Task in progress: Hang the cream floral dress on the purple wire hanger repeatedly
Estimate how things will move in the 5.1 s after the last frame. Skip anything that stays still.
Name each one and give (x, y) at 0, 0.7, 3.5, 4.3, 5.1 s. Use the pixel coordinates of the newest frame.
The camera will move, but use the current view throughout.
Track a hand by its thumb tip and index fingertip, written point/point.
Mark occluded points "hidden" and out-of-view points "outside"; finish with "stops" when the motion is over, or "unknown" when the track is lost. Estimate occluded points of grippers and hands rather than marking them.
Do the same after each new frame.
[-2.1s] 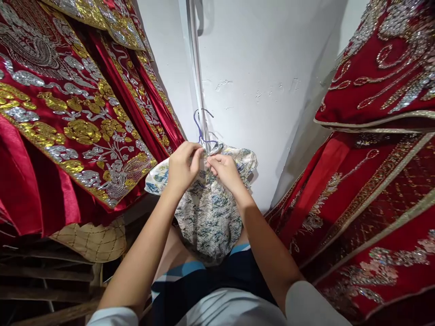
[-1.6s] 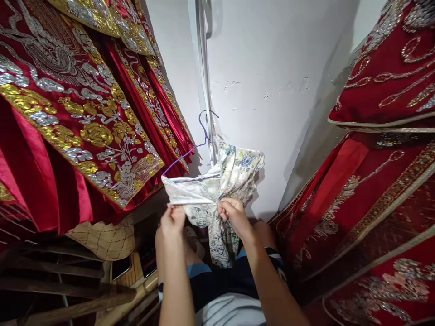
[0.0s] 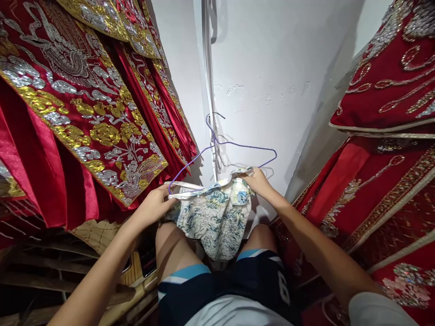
cream floral dress: (214, 217) (216, 213) (216, 200) (207, 198) (217, 195)
left hand: (176, 198)/(180, 196) (189, 170)/(183, 176) unknown
right hand: (239, 175)/(241, 179) (238, 178)/(236, 173) (269, 161)/(264, 166) (216, 211)/(219, 221) (222, 188)/(223, 192)

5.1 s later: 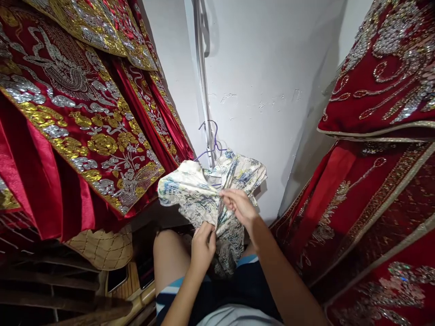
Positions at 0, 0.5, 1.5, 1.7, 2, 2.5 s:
cream floral dress: (214, 201) (209, 201) (228, 211) (228, 218) (224, 242) (225, 229)
left hand: (212, 232)/(214, 236) (205, 212)/(206, 204) (188, 213)/(187, 215) (190, 206)/(191, 209) (220, 212)/(223, 214) (216, 237)/(218, 230)
right hand: (219, 193)/(221, 198) (220, 170)/(218, 174) (240, 211)/(238, 215) (246, 208)/(247, 216) (224, 214)/(216, 215) (223, 190)/(219, 192)

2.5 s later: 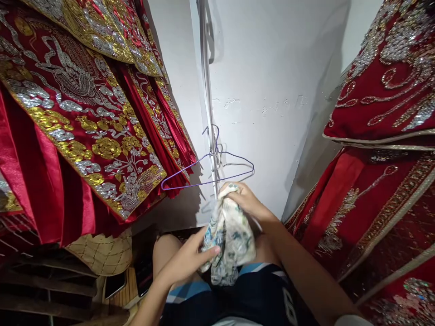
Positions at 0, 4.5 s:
cream floral dress: (228, 235) (202, 214)
left hand: (219, 245)/(220, 236) (191, 232)/(196, 222)
right hand: (226, 196)/(222, 197) (216, 222)/(221, 236)

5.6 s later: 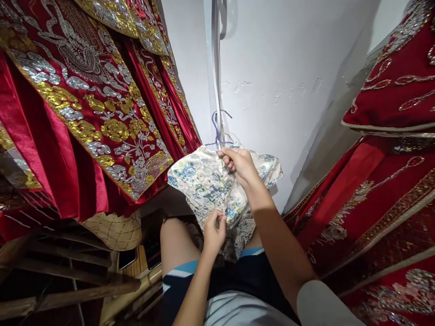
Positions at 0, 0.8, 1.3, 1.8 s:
cream floral dress: (219, 190) (217, 196) (224, 195) (239, 238)
left hand: (225, 216)/(225, 221) (191, 141)/(193, 142) unknown
right hand: (219, 151)/(220, 159) (220, 179)/(221, 185) (226, 205)/(226, 212) (235, 201)/(222, 213)

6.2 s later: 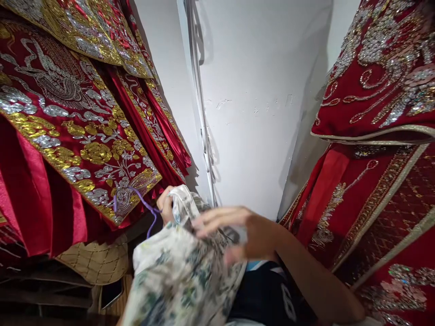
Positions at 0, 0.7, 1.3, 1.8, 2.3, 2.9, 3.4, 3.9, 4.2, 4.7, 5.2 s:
cream floral dress: (184, 267) (212, 207) (208, 215) (205, 210) (211, 209) (212, 216) (209, 211) (221, 201) (226, 220) (217, 244) (206, 234)
purple wire hanger: (151, 216) (213, 148) (209, 164) stops
left hand: (179, 195)/(176, 200) (181, 219)/(186, 213) (206, 235)/(202, 232) (204, 237)/(184, 227) (222, 238)/(226, 242) (212, 173)/(213, 175) (176, 168)/(175, 169) (174, 206)/(174, 206) (190, 221)/(191, 222) (209, 213)/(215, 218) (171, 217)/(161, 227)
right hand: (223, 256)/(201, 230) (265, 159)/(264, 165) (243, 214)/(241, 220) (217, 236)/(217, 242) (215, 187)/(213, 191) (217, 177)/(218, 185) (215, 200)/(216, 206) (219, 220)/(222, 228) (237, 220)/(235, 225) (215, 216)/(216, 219) (220, 180)/(221, 188)

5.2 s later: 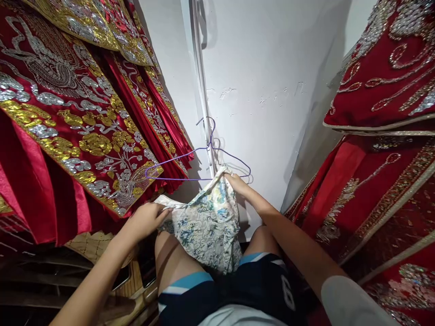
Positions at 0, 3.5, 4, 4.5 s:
cream floral dress: (207, 226) hidden (201, 206) (204, 207)
right hand: (222, 173)/(223, 181) (234, 225)/(220, 222) (221, 224)/(223, 228) (222, 227)/(228, 237)

